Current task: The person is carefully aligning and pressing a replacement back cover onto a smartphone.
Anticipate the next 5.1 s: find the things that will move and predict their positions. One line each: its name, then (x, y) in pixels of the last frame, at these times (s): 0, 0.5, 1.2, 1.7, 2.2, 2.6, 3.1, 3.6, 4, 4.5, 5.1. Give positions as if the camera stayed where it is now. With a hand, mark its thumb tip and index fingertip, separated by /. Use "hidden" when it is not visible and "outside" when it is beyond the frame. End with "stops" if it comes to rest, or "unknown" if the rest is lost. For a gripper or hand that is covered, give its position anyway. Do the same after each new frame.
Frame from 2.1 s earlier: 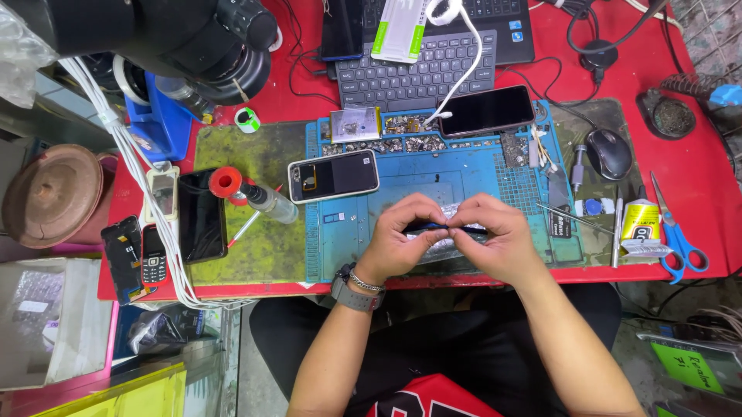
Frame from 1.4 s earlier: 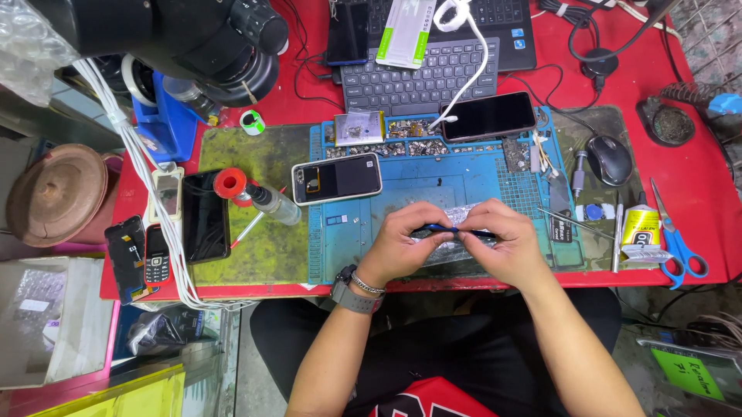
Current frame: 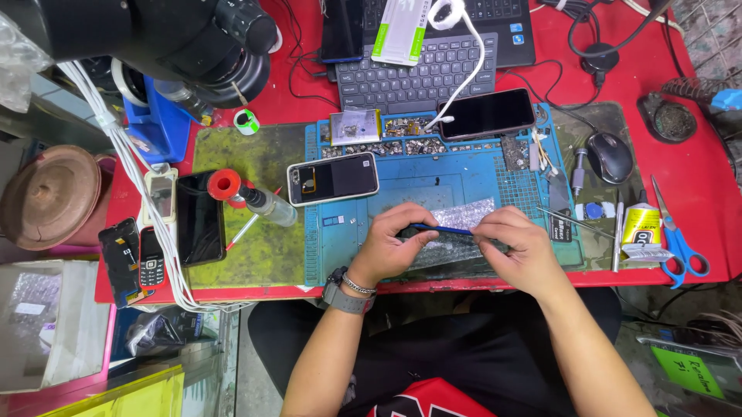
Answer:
blue smartphone with back cover: (452, 233) (454, 236) (449, 232) (446, 234) (472, 221) (477, 230) (476, 234) (469, 223) (459, 232) (456, 235) (456, 240)
left hand: (438, 231)/(437, 225) (436, 235)/(433, 228) (430, 232)/(426, 223) (420, 229)/(417, 219) (442, 231)/(443, 220) (475, 232)/(473, 219) (475, 240)/(471, 229) (457, 223)/(456, 215) (466, 237)/(460, 224) (462, 240)/(460, 231) (460, 241)/(465, 236)
right hand: (477, 236)/(471, 237) (489, 241)/(487, 239) (485, 244)/(485, 233) (486, 247)/(484, 234) (497, 223)/(497, 213) (486, 232)/(483, 222) (476, 237)/(477, 231) (472, 226)/(471, 214) (468, 239)/(470, 229) (473, 239)/(474, 234) (472, 245)/(471, 243)

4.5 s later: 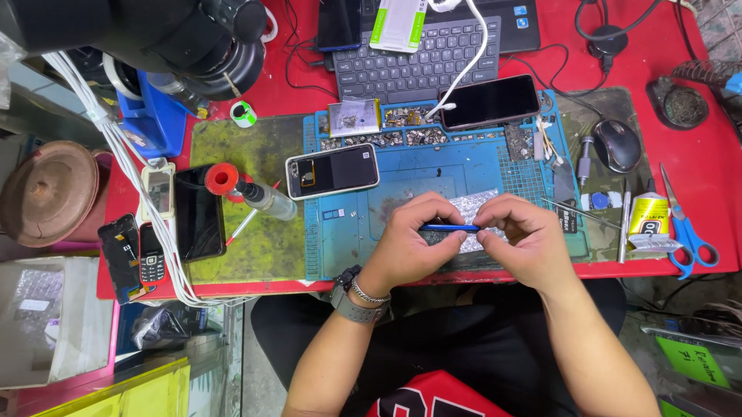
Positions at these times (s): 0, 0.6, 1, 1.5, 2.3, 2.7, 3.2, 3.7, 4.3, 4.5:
blue smartphone with back cover: (457, 228) (457, 233) (456, 223) (450, 221) (479, 230) (483, 227) (490, 218) (498, 229) (492, 230) (490, 228)
left hand: (463, 234)/(461, 225) (462, 235)/(466, 230) (455, 227)/(460, 218) (441, 231)/(433, 212) (473, 239)/(472, 224) (477, 232)/(475, 221) (482, 227)/(480, 214) (491, 234)/(489, 227) (487, 235)/(487, 227) (481, 240)/(477, 216)
right hand: (475, 232)/(475, 227) (473, 239)/(473, 236) (475, 225)/(472, 223) (473, 224)/(471, 217) (477, 231)/(478, 229) (480, 227)/(479, 226) (510, 216)/(512, 212) (502, 231)/(503, 227) (496, 229)/(495, 227) (500, 226)/(501, 222)

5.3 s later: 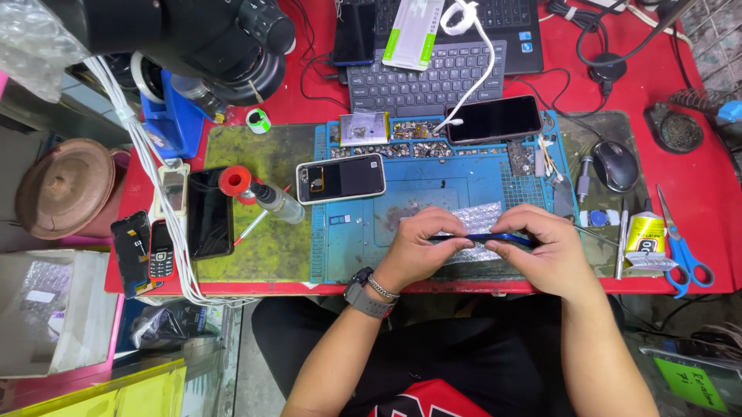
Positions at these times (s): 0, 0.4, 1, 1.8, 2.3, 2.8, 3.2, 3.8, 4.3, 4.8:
blue smartphone with back cover: (483, 239) (479, 239) (451, 233) (450, 239) (451, 239) (453, 240) (452, 237) (455, 245) (462, 254) (471, 265)
left hand: (473, 242)/(467, 237) (471, 242)/(476, 234) (447, 237)/(440, 219) (448, 242)/(445, 233) (444, 239)/(441, 230) (440, 238)/(439, 230) (435, 233)/(430, 223) (421, 236)/(413, 222) (422, 243)/(414, 231) (434, 254)/(425, 244)
right hand: (489, 242)/(493, 233) (473, 251)/(484, 224) (461, 241)/(457, 230) (453, 241)/(452, 240) (464, 242)/(460, 243) (475, 245)/(472, 244) (474, 246)/(474, 235) (485, 260)/(490, 253) (488, 267)/(493, 258) (492, 274)/(499, 273)

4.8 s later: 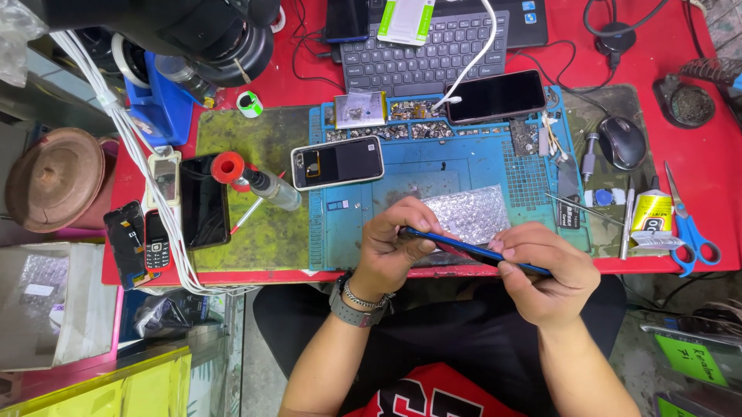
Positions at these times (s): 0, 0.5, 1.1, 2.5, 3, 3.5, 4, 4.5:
blue smartphone with back cover: (473, 250) (465, 251) (465, 255) (443, 235) (442, 231) (449, 237) (453, 242) (450, 244)
left hand: (434, 240)/(425, 229) (440, 245)/(431, 233) (446, 250)/(439, 240) (398, 227)/(392, 216) (388, 219)/(377, 210) (393, 223)/(385, 213) (416, 238)/(407, 222) (414, 242)/(407, 228)
right hand: (495, 258)/(503, 258) (485, 257)/(490, 257) (481, 259)/(485, 263) (511, 257)/(513, 246) (502, 260)/(511, 234) (492, 258)/(502, 238) (502, 257)/(508, 246) (498, 261)/(504, 250)

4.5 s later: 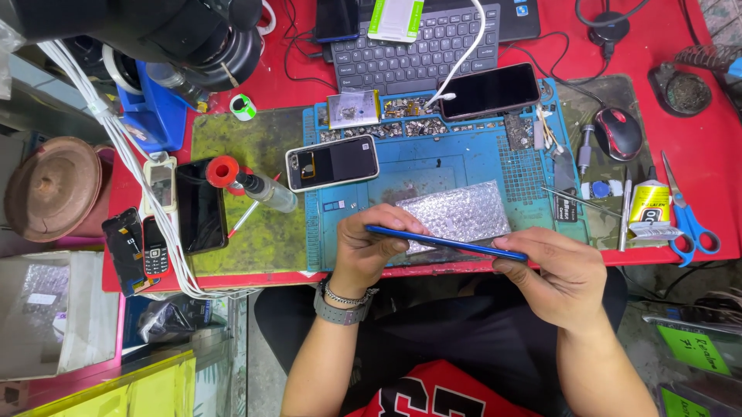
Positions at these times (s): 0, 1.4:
left hand: (410, 242)/(402, 229) (403, 226)/(403, 217)
right hand: (495, 259)/(500, 247) (475, 259)/(496, 241)

